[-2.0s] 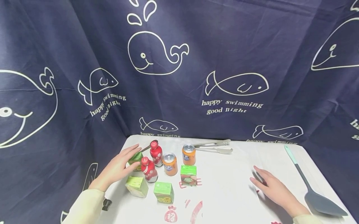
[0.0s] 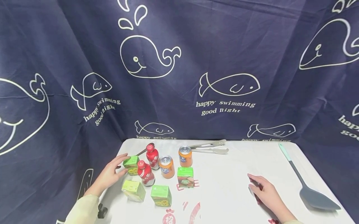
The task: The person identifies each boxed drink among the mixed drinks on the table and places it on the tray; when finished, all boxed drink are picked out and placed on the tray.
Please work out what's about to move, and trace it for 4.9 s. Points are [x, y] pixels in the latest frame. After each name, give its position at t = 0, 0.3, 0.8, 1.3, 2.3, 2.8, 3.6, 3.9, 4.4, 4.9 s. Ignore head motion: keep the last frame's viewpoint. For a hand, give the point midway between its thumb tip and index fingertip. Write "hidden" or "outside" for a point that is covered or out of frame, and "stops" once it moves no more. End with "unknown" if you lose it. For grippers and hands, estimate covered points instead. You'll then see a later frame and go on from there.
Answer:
green drink carton with yellow flowers: [132, 165] [132, 165] [132, 165] [132, 165] [132, 165] [131, 166] [127, 161] [126, 160] [126, 156] [128, 153]
left hand: [131, 165] [132, 165] [132, 164] [131, 164] [130, 163] [129, 164] [123, 158] [122, 157] [121, 152] [123, 149]
right hand: [253, 181] [254, 182] [254, 183] [253, 184] stops

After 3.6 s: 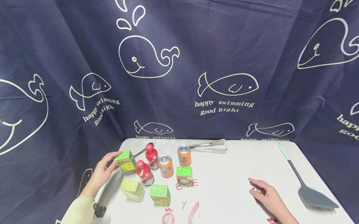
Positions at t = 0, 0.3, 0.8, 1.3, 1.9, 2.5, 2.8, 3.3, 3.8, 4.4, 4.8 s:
green drink carton with yellow flowers: [126, 161] [125, 160] [125, 156] [127, 152] [132, 148] [139, 148] [144, 148] [155, 149] [166, 148] [177, 149] [184, 150]
left hand: [122, 158] [121, 157] [120, 152] [122, 149] [127, 144] [135, 143] [140, 143] [153, 144] [164, 144] [176, 145] [184, 146]

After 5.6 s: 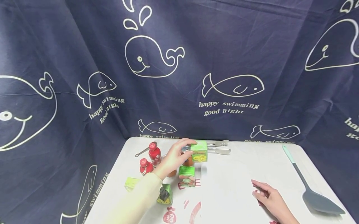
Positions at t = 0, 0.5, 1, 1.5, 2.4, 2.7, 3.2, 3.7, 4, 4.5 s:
green drink carton with yellow flowers: [199, 151] [207, 154] [212, 157] [217, 159] [226, 165] [230, 167] [233, 169] [236, 170] stops
left hand: [199, 148] [207, 151] [213, 153] [218, 155] [228, 162] [231, 163] [235, 165] [237, 165] stops

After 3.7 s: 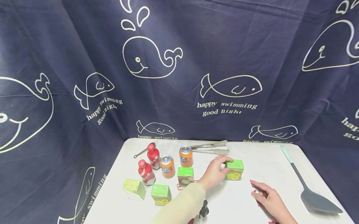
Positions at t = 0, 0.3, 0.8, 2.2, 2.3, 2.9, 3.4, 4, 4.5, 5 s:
left hand: [236, 166] [236, 166] [237, 166] [225, 164] [222, 165] [205, 169] [188, 171] [160, 171] [142, 173] [136, 180]

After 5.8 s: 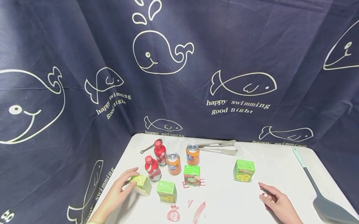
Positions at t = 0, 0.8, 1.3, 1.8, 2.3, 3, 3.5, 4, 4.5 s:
pale yellow-green drink carton: [141, 185] [141, 185] [141, 186] [141, 185] [141, 186] [139, 184] [139, 181] [139, 176] [143, 172]
left hand: [140, 180] [139, 180] [139, 181] [139, 182] [138, 182] [136, 181] [135, 179] [135, 175] [139, 170]

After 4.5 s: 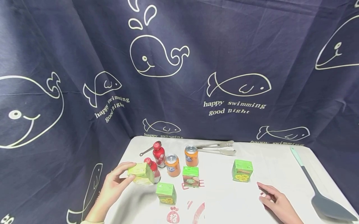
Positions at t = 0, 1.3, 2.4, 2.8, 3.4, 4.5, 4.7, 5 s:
pale yellow-green drink carton: [142, 174] [168, 167] [194, 172] [202, 173] [217, 179] [240, 194] [244, 196] [248, 197]
left hand: [138, 172] [165, 163] [195, 167] [203, 169] [219, 174] [243, 190] [247, 192] [251, 192]

